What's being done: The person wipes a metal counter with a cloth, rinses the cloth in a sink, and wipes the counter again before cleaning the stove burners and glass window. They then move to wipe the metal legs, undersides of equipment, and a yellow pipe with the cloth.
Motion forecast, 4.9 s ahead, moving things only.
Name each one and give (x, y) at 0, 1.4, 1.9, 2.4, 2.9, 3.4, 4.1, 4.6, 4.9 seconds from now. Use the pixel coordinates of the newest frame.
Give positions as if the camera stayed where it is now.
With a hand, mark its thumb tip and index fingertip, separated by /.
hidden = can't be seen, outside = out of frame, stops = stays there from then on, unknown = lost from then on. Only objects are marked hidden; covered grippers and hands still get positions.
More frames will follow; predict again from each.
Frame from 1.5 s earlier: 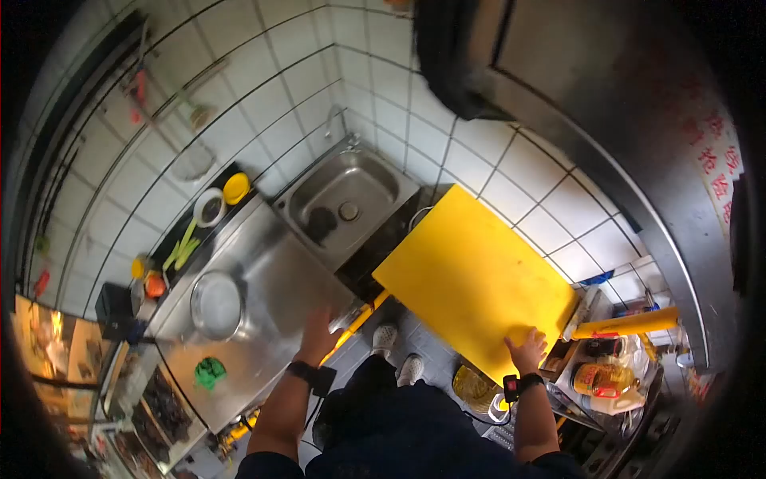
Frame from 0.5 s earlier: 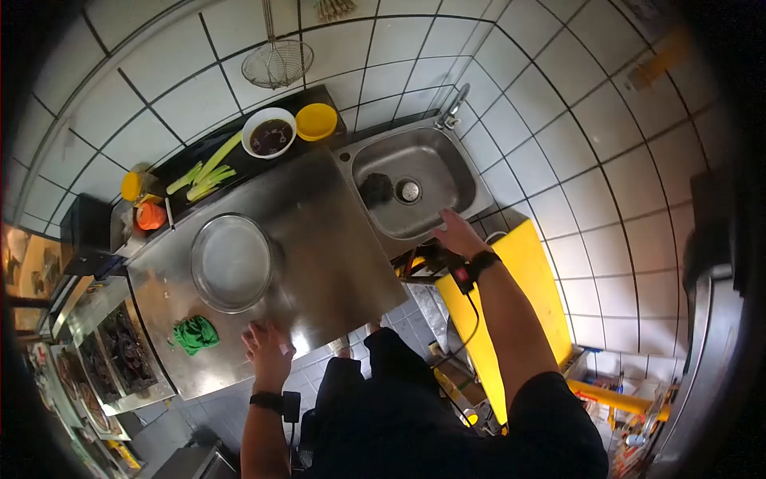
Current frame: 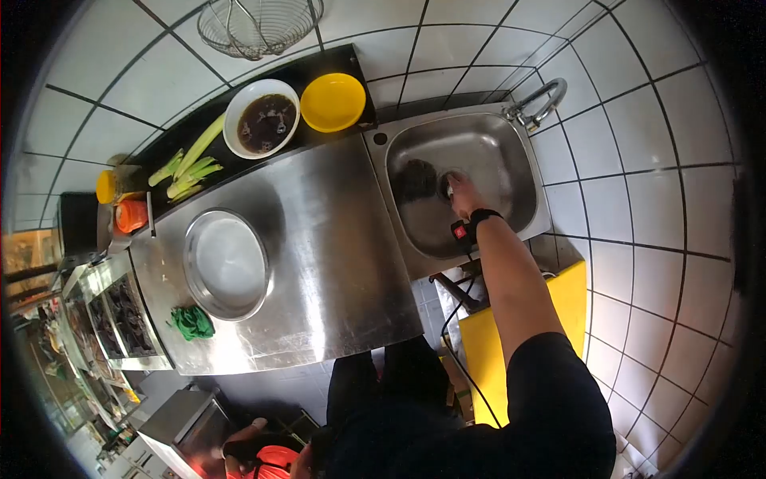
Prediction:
green cloth: (190, 322) (190, 322) (190, 322) (190, 322) (195, 321) (124, 361) (178, 337) (219, 335) (257, 340)
round metal basin: (226, 265) (226, 265) (226, 265) (226, 265) (223, 265) (252, 255) (335, 292) (474, 203) (483, 173)
left hand: (312, 440)/(321, 441) (325, 433)/(332, 429) (325, 440)/(331, 434) (250, 400)/(233, 388) (190, 328)/(183, 323) (111, 379)/(108, 378) (155, 345)/(154, 343) (189, 352)/(184, 350) (222, 366)/(216, 363)
right hand: (454, 198)/(452, 178) (456, 194)/(454, 171) (457, 193)/(454, 178) (447, 193)/(449, 179) (257, 275)/(268, 268) (298, 280)/(297, 266) (382, 328)/(386, 309) (495, 247)/(497, 238) (486, 219)/(490, 211)

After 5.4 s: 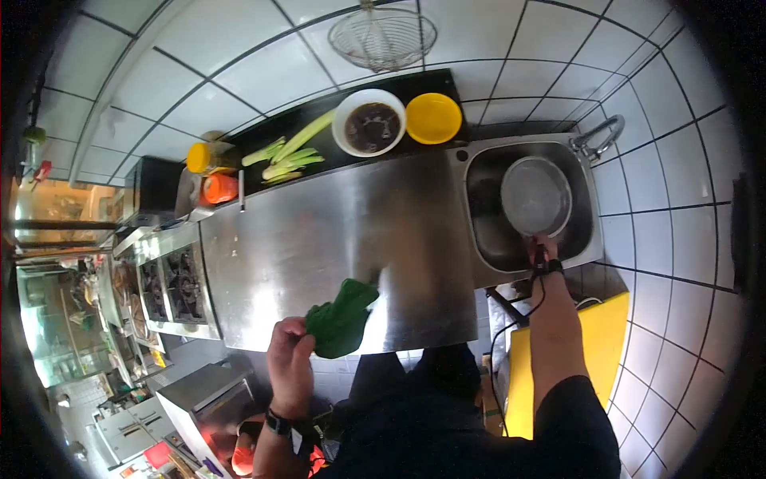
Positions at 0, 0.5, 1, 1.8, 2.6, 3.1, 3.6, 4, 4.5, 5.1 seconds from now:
green cloth: (340, 320) (349, 324) (361, 330) (411, 215) (246, 229) (237, 305) (248, 297) (333, 227) (440, 312) (237, 331)
left hand: (307, 340)/(302, 333) (316, 333)/(313, 326) (297, 340)/(288, 337) (438, 201)/(435, 163) (226, 213)/(204, 215) (240, 317)/(213, 312) (246, 285)/(218, 280) (341, 208)/(317, 182) (446, 323)/(445, 289) (235, 329)/(219, 331)
right hand: (535, 231)/(533, 230) (366, 299)/(362, 293) (405, 309)/(408, 296) (511, 356)/(518, 341) (401, 369)/(405, 352) (404, 372)/(410, 357) (474, 405)/(478, 395) (491, 426)/(497, 417) (477, 429)/(483, 419) (428, 390)/(429, 377)

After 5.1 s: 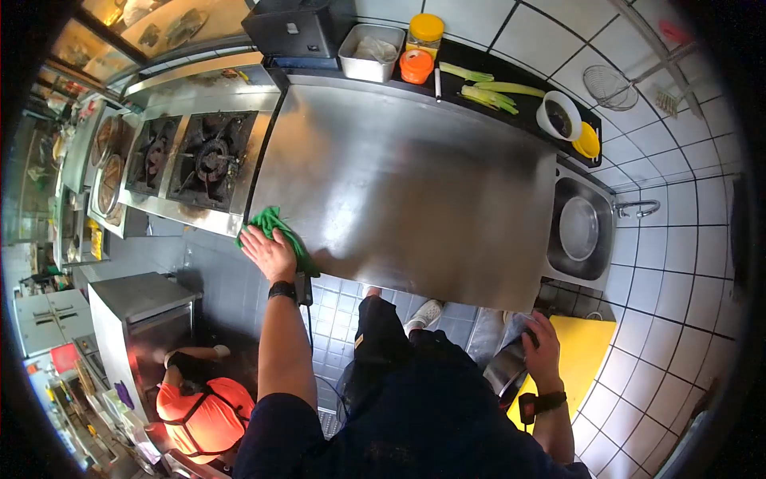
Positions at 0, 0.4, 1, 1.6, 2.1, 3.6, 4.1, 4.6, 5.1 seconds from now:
green cloth: (273, 235) (317, 258) (280, 262) (289, 181) (318, 109) (352, 256) (279, 191) (309, 108) (360, 116)
left hand: (276, 230)/(249, 226) (307, 247)/(306, 262) (267, 254)/(269, 250) (300, 179)/(276, 168) (347, 106)/(328, 102) (353, 286)/(347, 252) (291, 200)/(265, 178) (317, 107)/(301, 89) (370, 114)/(358, 100)
right hand: (527, 336)/(530, 323) (544, 359)/(547, 348) (540, 336)/(542, 323) (524, 347)/(528, 336) (520, 377)/(524, 370) (538, 357)/(542, 346) (527, 346)/(532, 334) (523, 344)/(528, 333) (552, 335)/(557, 323)

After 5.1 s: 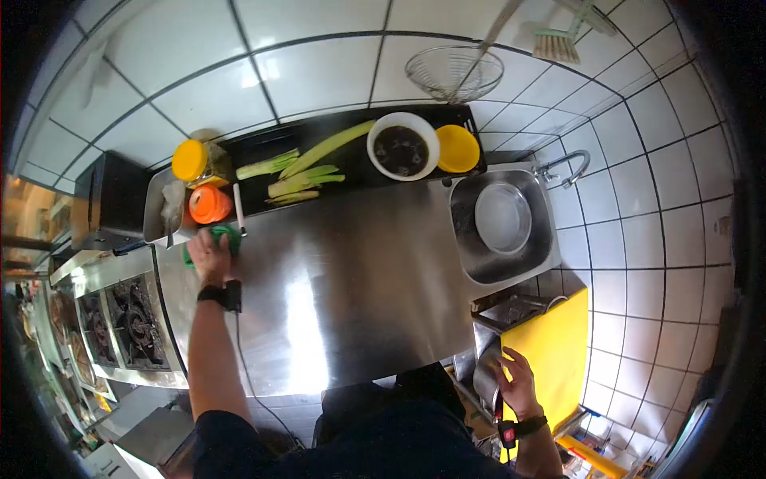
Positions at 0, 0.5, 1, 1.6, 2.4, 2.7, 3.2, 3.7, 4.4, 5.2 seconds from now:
green cloth: (217, 243) (420, 204) (355, 244) (211, 334) (520, 241) (502, 219) (500, 213) (514, 225) (524, 215) (490, 221)
left hand: (225, 236)/(207, 229) (434, 207)/(415, 183) (363, 257)/(347, 229) (221, 340)/(198, 334) (521, 240)/(513, 227) (502, 249)/(492, 232) (503, 242)/(493, 222) (499, 208)/(492, 207) (525, 226)/(516, 216) (500, 221)/(490, 214)
right hand: (499, 371)/(500, 359) (544, 353)/(546, 342) (520, 349)/(520, 337) (482, 352)/(479, 339) (530, 233)/(522, 228) (515, 229)/(521, 216) (497, 235)/(495, 221) (528, 229)/(519, 216) (535, 212)/(526, 209) (498, 231)/(493, 218)

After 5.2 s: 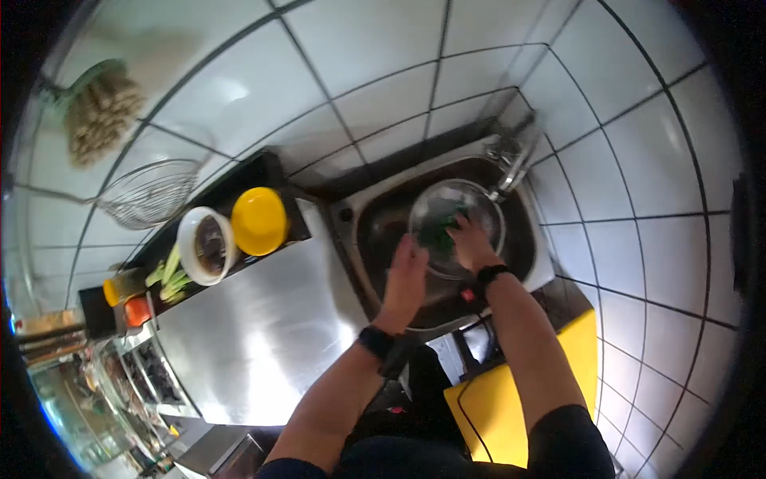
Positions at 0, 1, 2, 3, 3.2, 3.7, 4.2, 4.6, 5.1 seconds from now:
green cloth: (445, 232) (458, 229) (467, 235) hidden hidden hidden hidden hidden (387, 317)
left hand: (421, 255)/(416, 240) (468, 243)/(462, 234) (443, 236)/(464, 238) (481, 249)/(474, 251) (484, 256)/(476, 258) (485, 248)/(479, 251) (477, 248)/(471, 257) (473, 246)/(465, 249) (378, 318)/(378, 298)
right hand: (458, 244)/(449, 227) (456, 254)/(456, 237) (454, 236)/(447, 238) (474, 239)/(451, 240) (467, 244)/(453, 242) (457, 251)/(450, 248) (454, 255)/(450, 248) (474, 236)/(449, 232) (378, 337)/(374, 306)

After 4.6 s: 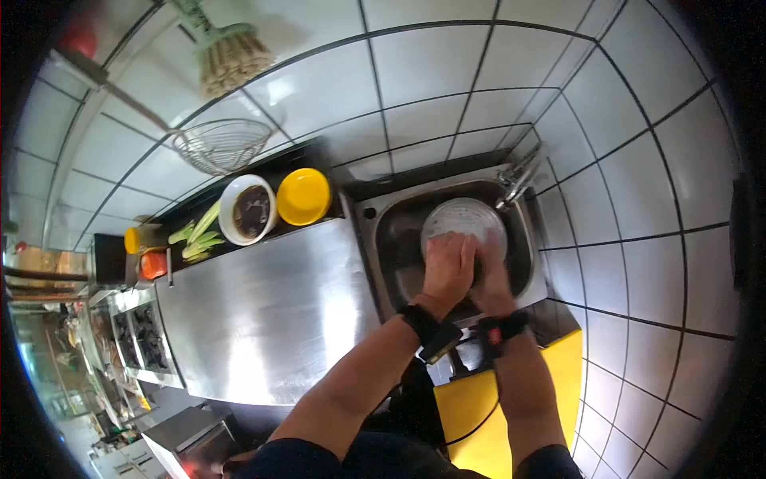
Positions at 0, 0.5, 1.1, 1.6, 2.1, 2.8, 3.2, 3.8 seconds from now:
green cloth: hidden (400, 294) (192, 432) (157, 443) (124, 411) (98, 390) (96, 392) (104, 381)
left hand: (479, 244)/(471, 248) (392, 295)/(394, 280) (177, 441)/(178, 437) (146, 453)/(146, 450) (104, 421)/(105, 418) (98, 385)/(100, 383) (98, 384)/(101, 381) (103, 389)/(108, 377)
right hand: (480, 238)/(460, 234) (393, 306)/(391, 283) (192, 416)/(196, 411) (161, 426)/(161, 424) (130, 383)/(133, 383) (98, 400)/(96, 393) (85, 390)/(83, 385) (105, 378)/(106, 377)

